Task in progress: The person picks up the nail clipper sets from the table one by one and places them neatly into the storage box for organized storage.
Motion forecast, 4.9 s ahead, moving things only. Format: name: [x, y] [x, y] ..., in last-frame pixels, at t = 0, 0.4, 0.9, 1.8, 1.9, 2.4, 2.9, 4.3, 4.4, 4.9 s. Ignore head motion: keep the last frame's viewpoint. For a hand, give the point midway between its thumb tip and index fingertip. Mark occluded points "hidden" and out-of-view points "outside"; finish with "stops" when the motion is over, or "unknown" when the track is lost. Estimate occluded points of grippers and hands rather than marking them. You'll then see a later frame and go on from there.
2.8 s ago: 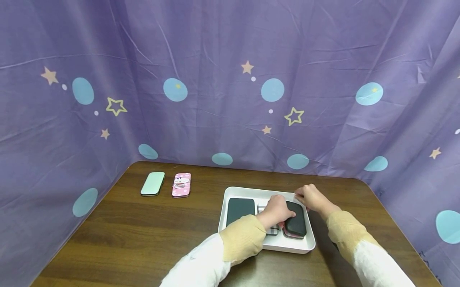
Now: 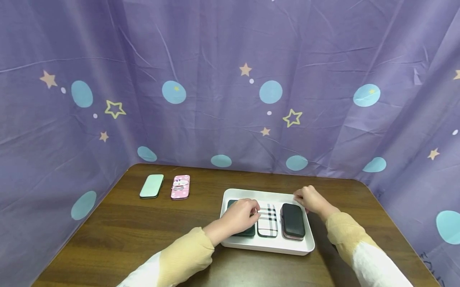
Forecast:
left hand: [253, 212] [241, 209] [223, 200] [202, 189] [199, 188] [186, 185] [174, 184] stops

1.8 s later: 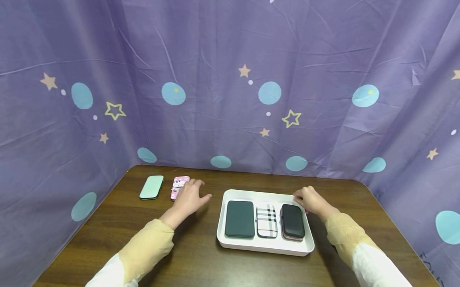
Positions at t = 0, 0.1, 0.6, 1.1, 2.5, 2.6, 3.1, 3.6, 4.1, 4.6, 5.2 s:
pink cartoon nail clipper case: [179, 187] [179, 187] [179, 187] [181, 187] [182, 187] [182, 187] [183, 186] [183, 187] [183, 186] [185, 185] [189, 182]
left hand: [202, 190] [199, 189] [186, 186] [174, 185] [173, 187] [174, 187] [174, 187] [173, 187] [172, 186] [175, 185] [181, 183]

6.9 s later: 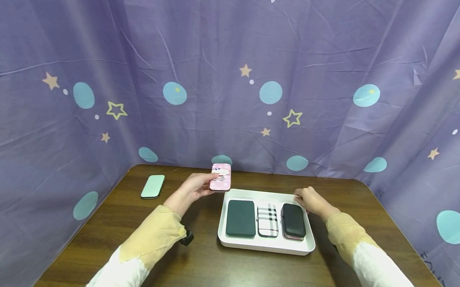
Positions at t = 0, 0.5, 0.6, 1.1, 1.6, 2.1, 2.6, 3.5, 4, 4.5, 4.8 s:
pink cartoon nail clipper case: [221, 177] [231, 179] [233, 179] [246, 185] [258, 195] [266, 203] [270, 210] [271, 214] stops
left hand: [212, 177] [224, 178] [227, 179] [239, 183] [250, 193] [258, 200] [261, 207] [263, 213] stops

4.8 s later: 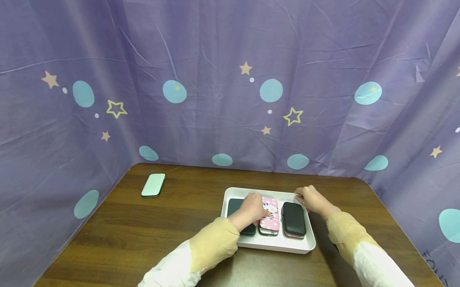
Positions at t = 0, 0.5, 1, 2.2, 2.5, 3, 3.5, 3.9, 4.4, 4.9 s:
left hand: [260, 213] [259, 213] [258, 214] [254, 206] [246, 201] [232, 197] [213, 194] [200, 191] [179, 183] [163, 182]

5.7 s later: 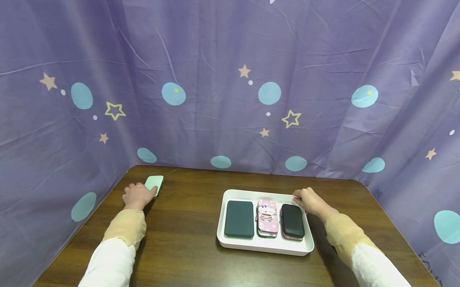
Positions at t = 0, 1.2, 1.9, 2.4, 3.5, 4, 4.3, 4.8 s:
mint green nail clipper case: [152, 186] [154, 187] [154, 187] [161, 186] [183, 180] [193, 179] [200, 179] [215, 183]
left hand: [143, 188] [143, 189] [140, 189] [148, 189] [173, 182] [182, 180] [189, 181] [204, 184]

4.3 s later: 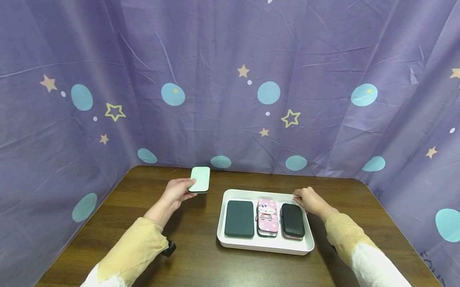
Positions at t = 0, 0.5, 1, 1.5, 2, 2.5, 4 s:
mint green nail clipper case: [199, 179] [214, 183] [227, 187] [236, 194] [241, 204] [243, 208] hidden
left hand: [189, 181] [204, 184] [217, 188] [226, 194] [231, 204] [234, 207] unknown

